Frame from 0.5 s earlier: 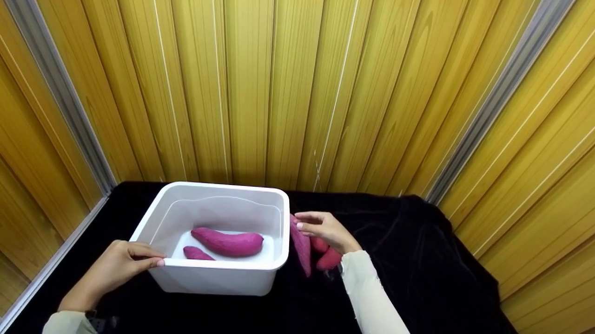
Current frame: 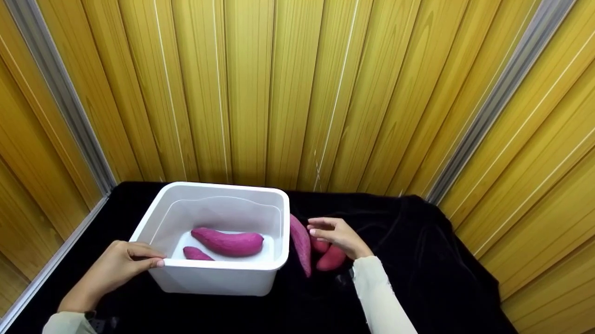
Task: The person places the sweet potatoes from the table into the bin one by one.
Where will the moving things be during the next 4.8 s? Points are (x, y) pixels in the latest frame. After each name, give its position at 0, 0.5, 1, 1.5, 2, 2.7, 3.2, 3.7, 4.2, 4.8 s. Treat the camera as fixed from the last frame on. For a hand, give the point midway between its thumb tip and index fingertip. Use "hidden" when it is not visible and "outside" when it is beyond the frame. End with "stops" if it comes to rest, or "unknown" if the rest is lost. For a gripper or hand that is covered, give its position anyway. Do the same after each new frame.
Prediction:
right hand: (314, 230) (327, 234) (340, 239) (350, 242) (353, 248) (346, 253) stops

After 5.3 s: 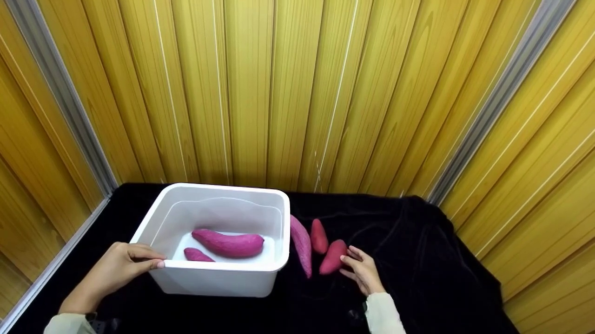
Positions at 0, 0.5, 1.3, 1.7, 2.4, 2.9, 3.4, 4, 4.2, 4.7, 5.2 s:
plump red sweet potato: (333, 257) (333, 256) (333, 256) (334, 254) (334, 251) (333, 248) (330, 243) (327, 238) (326, 237) (322, 233) (320, 230)
right hand: (349, 255) (346, 256) (345, 256) (345, 254) (345, 250) (342, 246) (339, 240) (336, 235) (335, 233) (332, 229) (330, 224)

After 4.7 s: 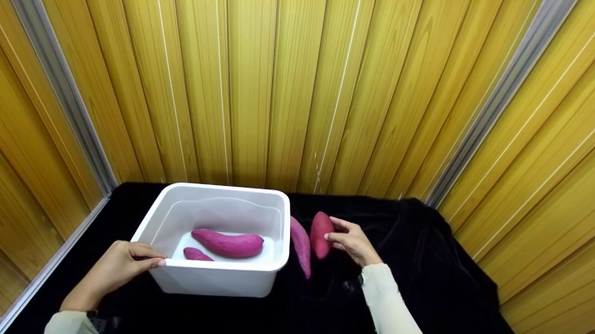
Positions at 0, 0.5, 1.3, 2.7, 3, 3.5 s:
plump red sweet potato: (322, 234) (320, 230) (313, 221) (300, 210) (297, 209) (291, 206)
right hand: (332, 230) (330, 225) (322, 217) (308, 206) (305, 204) (299, 200)

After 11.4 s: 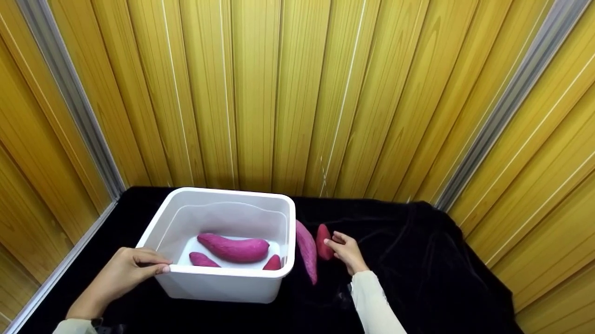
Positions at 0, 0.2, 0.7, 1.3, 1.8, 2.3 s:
right hand: (335, 239) (335, 242) (333, 245) (332, 248) stops

